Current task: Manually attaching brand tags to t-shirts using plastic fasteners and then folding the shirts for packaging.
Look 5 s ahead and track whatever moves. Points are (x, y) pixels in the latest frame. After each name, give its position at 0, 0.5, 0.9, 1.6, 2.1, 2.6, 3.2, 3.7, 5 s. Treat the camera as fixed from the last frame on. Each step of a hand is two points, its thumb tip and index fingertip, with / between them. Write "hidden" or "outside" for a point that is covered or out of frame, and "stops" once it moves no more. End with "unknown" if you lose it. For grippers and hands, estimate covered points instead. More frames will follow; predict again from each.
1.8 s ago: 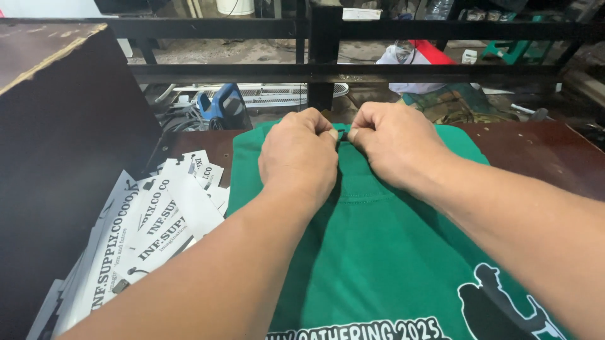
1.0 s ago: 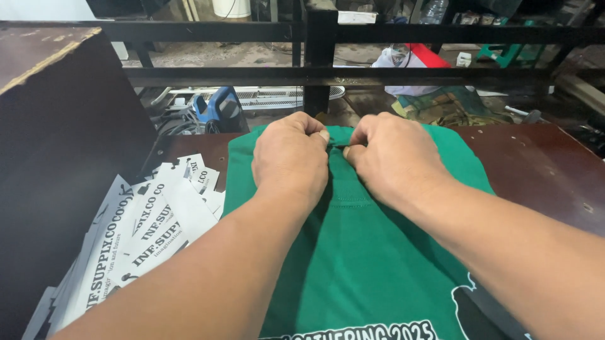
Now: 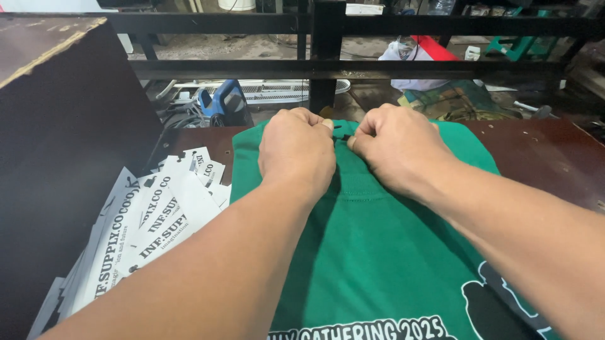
left hand: (320, 126)/(329, 136) (322, 134)/(330, 145) (323, 132)/(331, 142) (332, 134)/(337, 144) (323, 127)/(331, 132) stops
right hand: (354, 140)/(361, 156) (355, 137)/(363, 155) (355, 138)/(357, 143) (356, 137)/(354, 141) (359, 132)/(354, 136) (359, 133)/(354, 139) stops

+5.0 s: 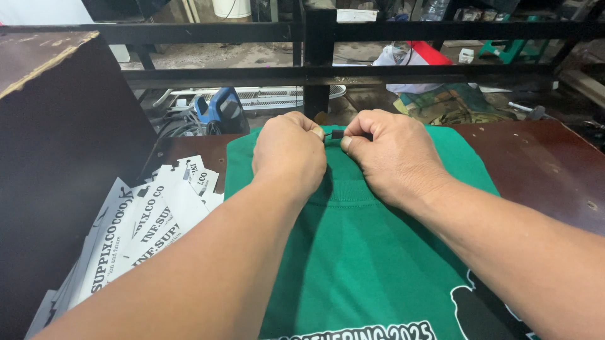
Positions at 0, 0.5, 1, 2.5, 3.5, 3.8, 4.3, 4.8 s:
left hand: (313, 134)/(319, 143) (311, 133)/(319, 141) (312, 136)/(322, 144) (312, 137)/(324, 144) (319, 133)/(327, 143) (321, 134)/(329, 143) (315, 132)/(324, 139) (316, 146)/(326, 147)
right hand: (350, 142)/(344, 148) (349, 143)/(343, 148) (349, 144)/(344, 149) (350, 143)/(343, 148) (348, 143)/(345, 150) (347, 144)/(344, 151) (348, 142)/(344, 148) (354, 144)/(343, 121)

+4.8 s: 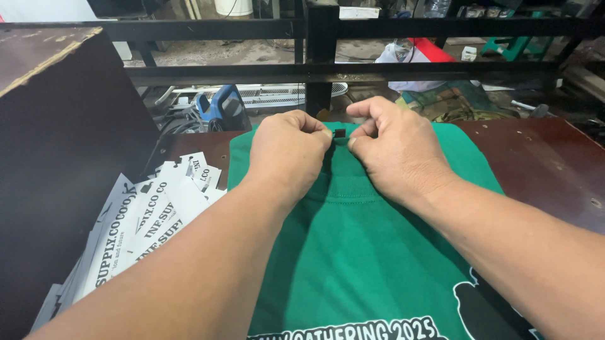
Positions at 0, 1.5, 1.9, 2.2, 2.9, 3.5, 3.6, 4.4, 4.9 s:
left hand: (319, 143)/(328, 143) (334, 132)/(340, 137) (322, 148)/(327, 145) (302, 148)/(309, 146) (305, 153)/(306, 152) (333, 132)/(334, 134) (326, 140)/(329, 142) (325, 132)/(335, 136) (313, 129)/(318, 132)
right hand: (357, 140)/(345, 118) (358, 143)/(356, 128) (358, 143)/(354, 129) (357, 145)/(354, 129) (356, 143)/(354, 128) (358, 140)/(355, 128) (357, 140)/(355, 128) (348, 137)/(349, 144) (347, 140)/(345, 146)

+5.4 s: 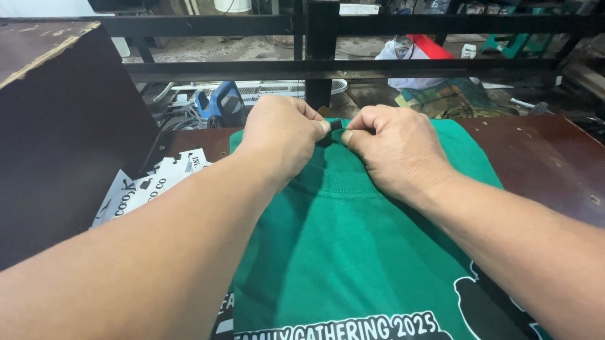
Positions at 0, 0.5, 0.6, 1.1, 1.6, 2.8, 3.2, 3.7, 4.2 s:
left hand: (316, 127)/(321, 131) (312, 121)/(320, 124) (313, 121)/(320, 125) (319, 123)/(325, 127) (325, 124)/(330, 129) (314, 126)/(321, 132) (323, 121)/(329, 130) (325, 124)/(332, 132) (335, 123)/(337, 128)

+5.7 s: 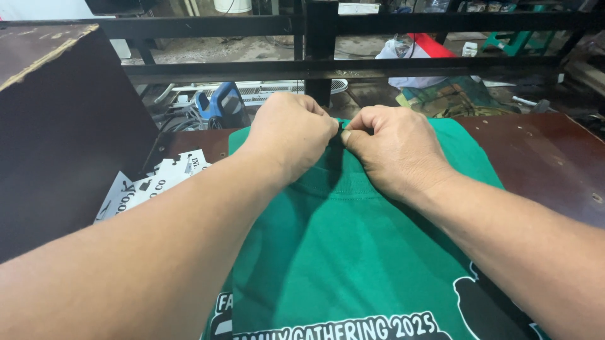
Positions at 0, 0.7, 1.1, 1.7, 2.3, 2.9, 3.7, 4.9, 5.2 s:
green printed t-shirt: (367, 255) (367, 255) (367, 255) (367, 255) (367, 255) (367, 255) (367, 255) (388, 264) (399, 264)
white hang tag with black string: hidden hidden hidden hidden (308, 138) (300, 146) stops
left hand: (318, 120)/(328, 133) (328, 126)/(333, 134) (313, 120)/(325, 127) (309, 133)/(329, 117) (302, 134)/(288, 118) (454, 249)/(457, 185) (454, 239)/(454, 163) outside/(480, 320) outside/(533, 300)
right hand: (345, 134)/(344, 143) (348, 127)/(347, 132) (377, 111)/(371, 119) (465, 107)/(458, 108) (498, 133)/(492, 132) (504, 208)/(489, 217) (532, 257)/(519, 244) (545, 234)/(506, 241) (507, 209)/(497, 139)

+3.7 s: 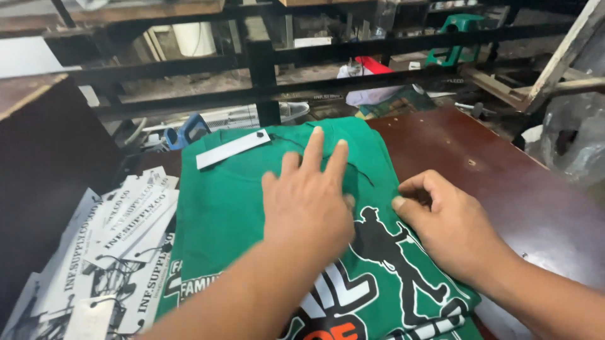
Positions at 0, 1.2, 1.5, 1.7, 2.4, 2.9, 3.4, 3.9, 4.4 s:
green printed t-shirt: (302, 231) (309, 230) (316, 228) (319, 225) (309, 220) (329, 217) (434, 199) (479, 202) (475, 209)
white hang tag with black string: (233, 149) (233, 149) (233, 149) (233, 149) (232, 153) (248, 151) (369, 130) (413, 134) (407, 136)
left hand: (350, 200)/(341, 146) (415, 273)/(360, 247) outside/(394, 227) (419, 312)/(388, 240) (372, 256)/(362, 262) (416, 226)/(397, 246) (555, 215)/(522, 230) outside/(568, 223) (508, 198)/(476, 160)
right hand: (399, 202)/(398, 198) (400, 183)/(383, 195) (378, 171)/(371, 126) (380, 167)/(362, 140) (362, 144)/(350, 124) (387, 130)/(367, 110) (486, 129)/(467, 109) (518, 135)/(496, 120) (517, 156)/(500, 129)

